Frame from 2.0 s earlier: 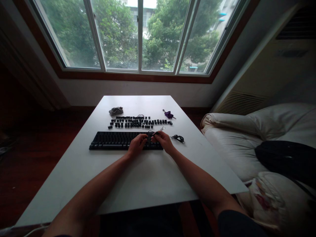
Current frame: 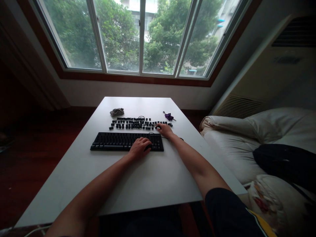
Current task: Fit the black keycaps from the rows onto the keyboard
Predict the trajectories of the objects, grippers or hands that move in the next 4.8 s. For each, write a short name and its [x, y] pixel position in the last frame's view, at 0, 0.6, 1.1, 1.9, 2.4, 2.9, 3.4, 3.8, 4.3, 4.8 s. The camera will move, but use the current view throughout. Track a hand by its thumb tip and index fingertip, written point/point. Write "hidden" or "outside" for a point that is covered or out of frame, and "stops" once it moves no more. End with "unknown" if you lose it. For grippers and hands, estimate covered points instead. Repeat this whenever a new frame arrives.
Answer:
black wire keycap puller: [159, 126] [161, 121] [164, 132] [163, 139] [164, 136] [163, 135] [160, 136] [157, 137] stops
right hand: [158, 129]/[157, 127] [160, 124]/[158, 126] [162, 131]/[162, 131] [158, 140]/[159, 140] [161, 135]/[162, 136] [161, 134]/[161, 135] [156, 138]/[155, 138] stops

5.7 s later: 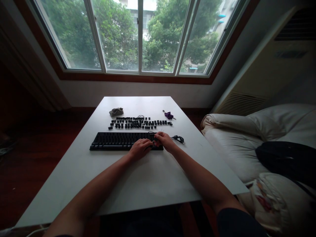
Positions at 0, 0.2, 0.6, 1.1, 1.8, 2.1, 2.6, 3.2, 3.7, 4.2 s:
black wire keycap puller: [156, 136] [156, 136] [156, 136] [160, 134] [154, 140] [154, 140] [154, 140] [155, 138] [162, 130] [159, 126]
left hand: [151, 148]/[153, 146] [151, 148]/[153, 147] [151, 149]/[154, 145] [148, 145]/[149, 142] [148, 144]/[147, 142] [149, 144]/[148, 144] [149, 145]/[149, 144] stops
right hand: [155, 135]/[156, 136] [154, 135]/[156, 137] [155, 134]/[156, 136] [160, 130]/[160, 136] [151, 143]/[151, 142] [151, 143]/[151, 141] [151, 144]/[150, 142] [153, 142]/[152, 140] [158, 130]/[158, 130] [156, 128]/[156, 126]

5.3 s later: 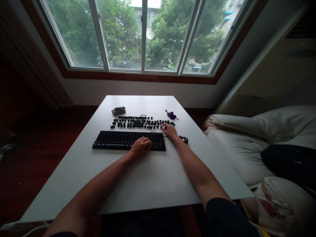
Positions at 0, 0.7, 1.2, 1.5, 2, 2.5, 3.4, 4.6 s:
right hand: [162, 128]/[163, 126] [163, 127]/[162, 124] [158, 128]/[158, 129] [157, 130]/[158, 131] [158, 130]/[160, 132] [159, 128]/[161, 131] [166, 122]/[163, 126] [162, 124]/[161, 128]

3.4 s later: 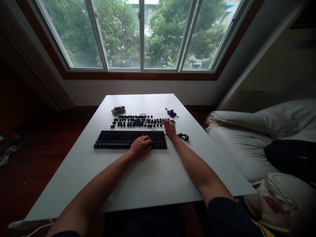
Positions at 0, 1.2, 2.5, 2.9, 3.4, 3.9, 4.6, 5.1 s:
right hand: [166, 120]/[163, 125] [162, 122]/[161, 126] [161, 123]/[160, 127] [161, 123]/[160, 127] stops

